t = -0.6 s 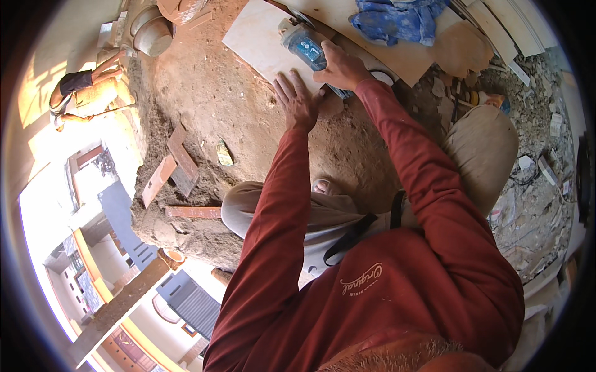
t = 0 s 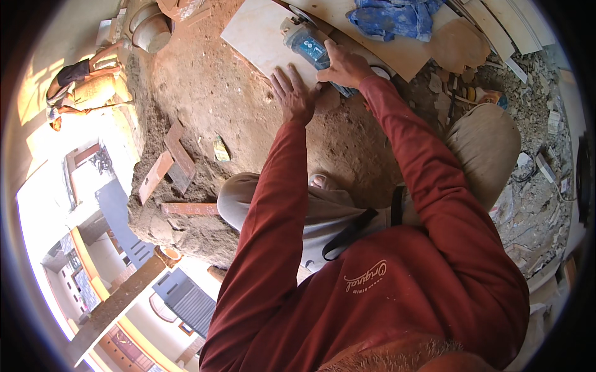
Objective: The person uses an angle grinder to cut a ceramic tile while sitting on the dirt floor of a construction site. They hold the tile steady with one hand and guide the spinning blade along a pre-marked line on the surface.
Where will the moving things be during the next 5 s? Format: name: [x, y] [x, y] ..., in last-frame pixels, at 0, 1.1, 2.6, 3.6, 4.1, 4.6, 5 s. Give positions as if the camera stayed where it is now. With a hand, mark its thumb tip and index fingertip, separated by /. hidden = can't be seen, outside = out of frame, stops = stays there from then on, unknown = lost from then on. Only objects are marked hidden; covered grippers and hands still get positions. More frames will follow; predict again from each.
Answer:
blue angle grinder: [314, 52] [319, 55] [324, 62] [330, 66] [333, 68] [337, 69] [332, 40]
right hand: [319, 74]/[331, 49] [324, 80]/[336, 52] [331, 86]/[341, 53] [337, 90]/[346, 57] [340, 91]/[349, 62] [343, 94]/[353, 65] [329, 65]/[342, 41]

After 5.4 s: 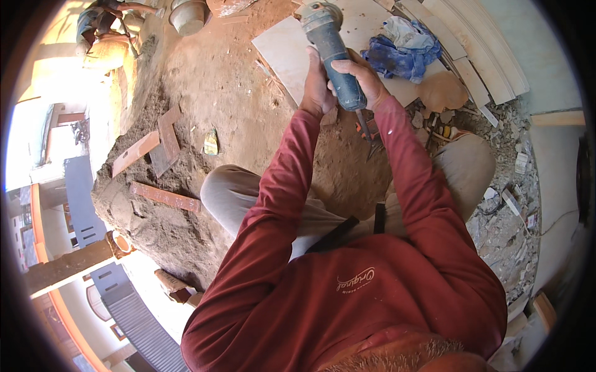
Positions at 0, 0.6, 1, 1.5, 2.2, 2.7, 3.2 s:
blue angle grinder: [332, 54] [313, 56] [360, 46] [377, 40] [308, 63] [300, 65] [305, 68]
cream rectangular ceramic tile: [293, 56] [293, 56] [303, 60] [301, 48] [200, 113] [203, 118] [211, 138]
left hand: [306, 48]/[343, 53] [291, 49]/[319, 51] [302, 85]/[303, 97] [291, 63]/[301, 61] [181, 131]/[190, 123] [186, 142]/[194, 130] [190, 166]/[202, 155]
right hand: [337, 63]/[329, 58] [321, 67]/[311, 62] [358, 46]/[354, 42] [379, 37]/[372, 39] [316, 87]/[323, 58] [313, 88]/[318, 64] [313, 94]/[326, 70]

